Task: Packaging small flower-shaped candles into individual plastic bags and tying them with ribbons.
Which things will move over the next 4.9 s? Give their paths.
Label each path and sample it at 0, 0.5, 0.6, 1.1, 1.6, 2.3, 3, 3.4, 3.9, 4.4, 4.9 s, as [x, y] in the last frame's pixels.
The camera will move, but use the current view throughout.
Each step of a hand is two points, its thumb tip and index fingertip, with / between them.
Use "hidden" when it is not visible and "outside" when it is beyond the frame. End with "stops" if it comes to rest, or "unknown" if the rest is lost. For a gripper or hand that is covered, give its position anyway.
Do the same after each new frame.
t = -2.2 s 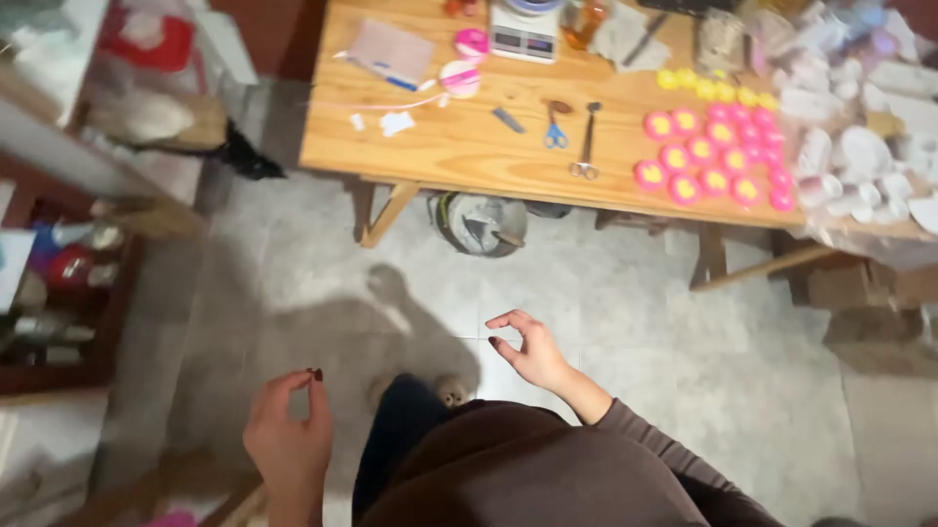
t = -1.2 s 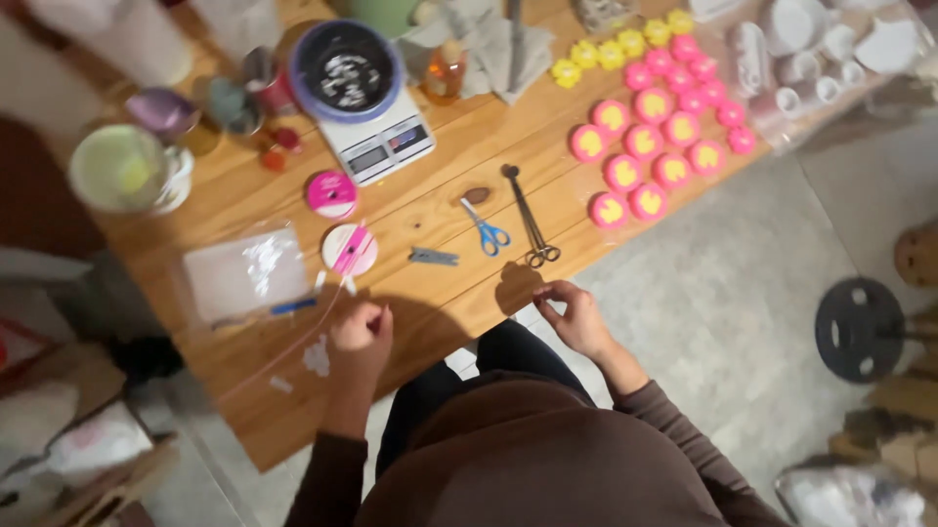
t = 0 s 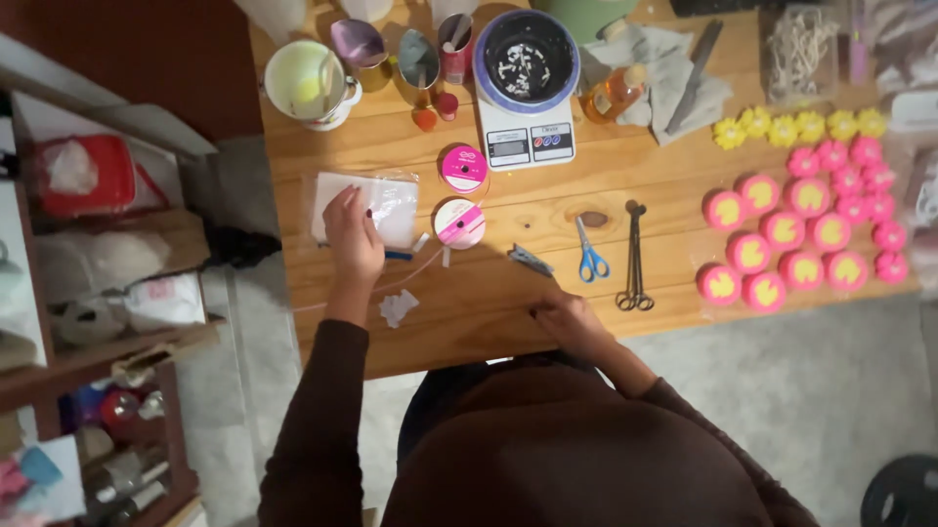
small clear plastic bag: hidden [368, 204] [370, 203] [359, 198] [356, 199] [360, 191] [486, 262] [494, 279] [504, 281] [546, 277] [626, 259]
left hand: [371, 220]/[374, 194] [375, 184]/[356, 179] [380, 181]/[357, 166] [381, 209]/[391, 203] [379, 210]/[383, 196] [346, 172]/[358, 163] [459, 229]/[480, 229] [480, 259]/[478, 247] [467, 253]/[472, 239] [497, 242]/[504, 235] [602, 353]/[635, 281]
right hand: [537, 311]/[532, 303] [512, 326]/[505, 315] [509, 327]/[503, 316] [513, 329]/[501, 316] [509, 331]/[502, 319] [507, 328]/[502, 317] [536, 252]/[532, 250] [517, 284]/[521, 281] [554, 297]/[547, 286] [608, 287]/[606, 283] [676, 266]/[662, 252]

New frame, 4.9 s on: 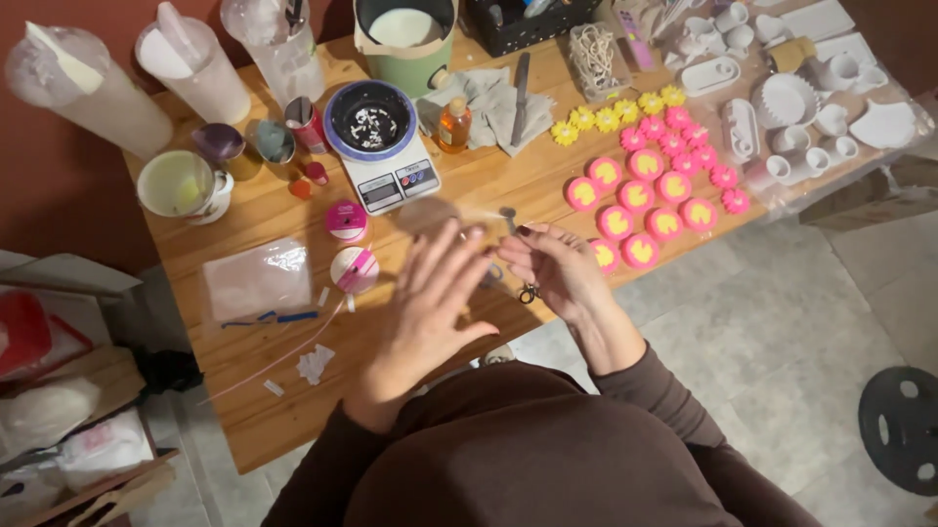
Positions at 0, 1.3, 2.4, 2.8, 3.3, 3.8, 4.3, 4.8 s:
small clear plastic bag: [487, 242] [485, 291] [498, 301] [489, 306] [495, 288] [492, 286] [486, 287] [431, 295]
left hand: [494, 324]/[485, 251] [455, 262]/[464, 266] [475, 298]/[461, 241] [466, 278]/[480, 277] [477, 264]/[439, 246] [470, 265]/[480, 257] [452, 274]/[456, 262] [402, 282]/[401, 270]
right hand: [535, 236]/[521, 229] [518, 261]/[507, 268] [519, 278]/[519, 279] [519, 277]/[507, 279] [516, 274]/[512, 272] [512, 270]/[515, 241] [523, 280]/[528, 221] [527, 285]/[538, 274]

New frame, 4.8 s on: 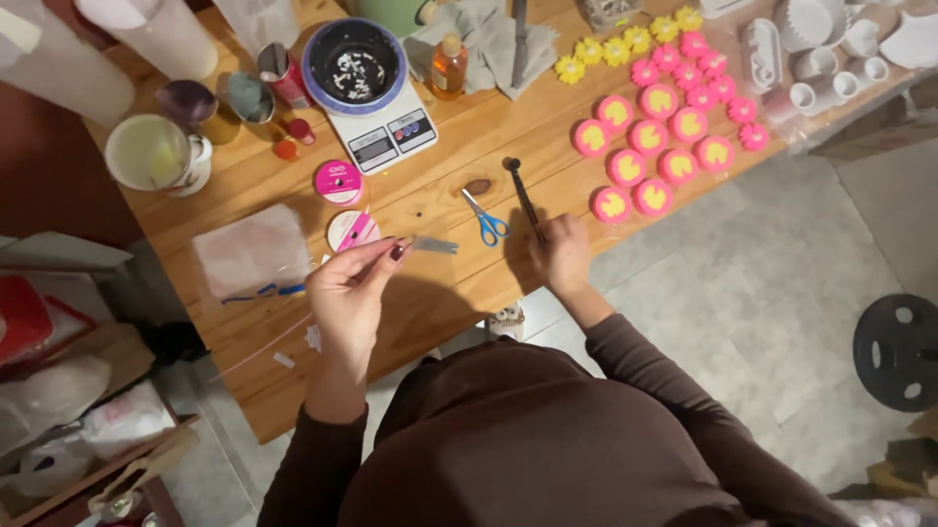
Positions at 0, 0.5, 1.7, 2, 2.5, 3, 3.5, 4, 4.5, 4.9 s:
small clear plastic bag: [428, 263] [430, 264] [434, 272] [441, 280] [435, 288] [440, 275] [447, 284] [439, 285] [448, 287] [494, 193]
blue-handled scissors: [487, 221] [478, 217] [430, 237] [426, 263] [420, 281] [437, 276] [454, 284] [447, 262] [488, 208] [495, 214]
left hand: [395, 251]/[394, 237] [400, 253]/[396, 240] [409, 261]/[406, 247] [412, 265]/[418, 250] [407, 267]/[403, 243] [401, 260]/[413, 250] [440, 301]/[431, 266] [422, 289]/[423, 273] [418, 289]/[425, 289] [455, 225]/[474, 211]
right hand: [530, 241]/[541, 228] [488, 239]/[506, 219] [497, 193]/[476, 162] [479, 217]/[448, 192] [442, 236]/[436, 225] [454, 241]/[443, 226] [460, 263]/[452, 247] [466, 260]/[456, 244] [502, 218]/[511, 215] [584, 94]/[613, 89]

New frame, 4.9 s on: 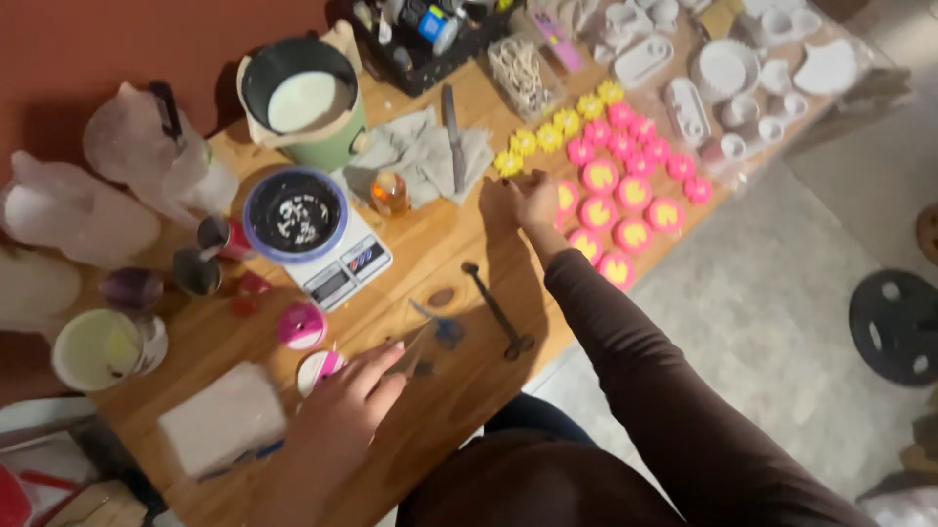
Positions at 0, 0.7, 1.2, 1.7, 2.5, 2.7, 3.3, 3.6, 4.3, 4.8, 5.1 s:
small clear plastic bag: [416, 351] [427, 263] [424, 379] [356, 493] outside outside [323, 480] [320, 479] [336, 465] [360, 436] [407, 414]
yellow flower candle: [509, 162] [506, 162] [362, 344] [329, 482] outside outside outside outside [322, 498] [374, 466] [412, 442]
grey clothespin: [419, 369] [419, 369] [419, 369] [419, 369] [419, 369] [419, 369] [419, 369] [419, 369] [406, 379] [397, 386] [416, 358]
left hand: [379, 398]/[397, 377] [396, 309]/[406, 290] [375, 386]/[385, 372] [325, 455]/[336, 441] [326, 510]/[316, 507] outside/[313, 517] [271, 449]/[317, 406] [240, 456]/[302, 406] [286, 437]/[339, 403] [352, 441]/[375, 430] [395, 426]/[412, 413]
right hand: [508, 181]/[536, 170] [509, 174]/[517, 158] [407, 296]/[383, 268] [370, 409]/[342, 384] [360, 478]/[317, 434] [354, 494]/[307, 446] [321, 461]/[315, 435] outside/[284, 521] [385, 404]/[369, 342] [411, 406]/[409, 381] [427, 374]/[433, 359]

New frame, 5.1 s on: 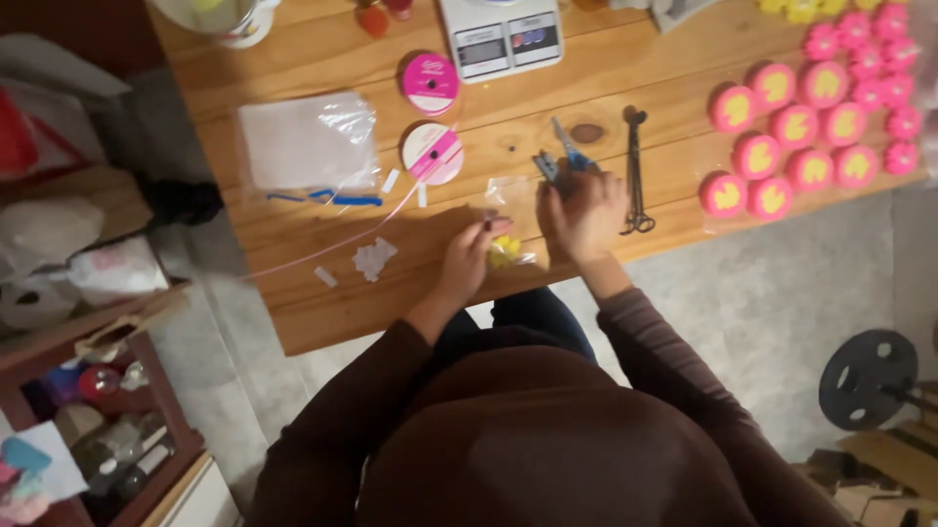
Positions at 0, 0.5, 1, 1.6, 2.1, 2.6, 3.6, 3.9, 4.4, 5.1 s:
small white label: [325, 275] [325, 275] [317, 271] [545, 294] outside outside outside outside outside outside
left hand: [487, 228]/[506, 225] [329, 281]/[320, 270] [335, 275]/[330, 266] [528, 263]/[538, 239] [586, 378]/[615, 375] [650, 478]/[684, 489] [655, 462]/[692, 469] [660, 461]/[697, 475] [673, 472]/[708, 489] [669, 503]/[681, 484]
right hand: [552, 190]/[570, 178] [545, 230]/[546, 221] [540, 236]/[534, 225] [555, 275]/[551, 274] [644, 383]/[697, 407] [638, 447]/[699, 463] [643, 443]/[696, 444] [647, 440]/[701, 446] [631, 433]/[705, 455] [641, 442]/[694, 456]

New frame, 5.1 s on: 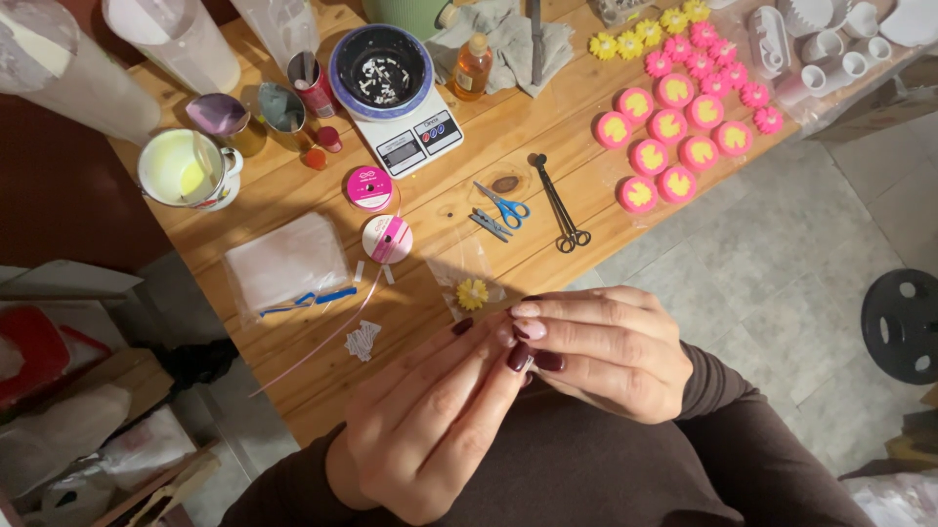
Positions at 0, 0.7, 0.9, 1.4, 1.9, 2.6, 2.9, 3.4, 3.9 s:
small white label: [529, 362] [529, 361] [528, 362] [528, 364] [523, 363] [468, 321] [374, 292] [314, 310] [364, 316]
left hand: [513, 366]/[508, 348] [511, 367]/[508, 343] [514, 364]/[506, 341] [515, 367]/[508, 345] [506, 361]/[502, 344] [470, 338]/[455, 310] [362, 288]/[348, 268] [296, 306]/[287, 290] [349, 309]/[350, 277]
right hand: [526, 361]/[547, 349] [525, 362]/[550, 349] [522, 361]/[547, 348] [524, 365]/[548, 351] [519, 360]/[542, 348] [486, 320]/[495, 308] [452, 276]/[457, 271] [374, 277]/[369, 276] [396, 277]/[390, 267]

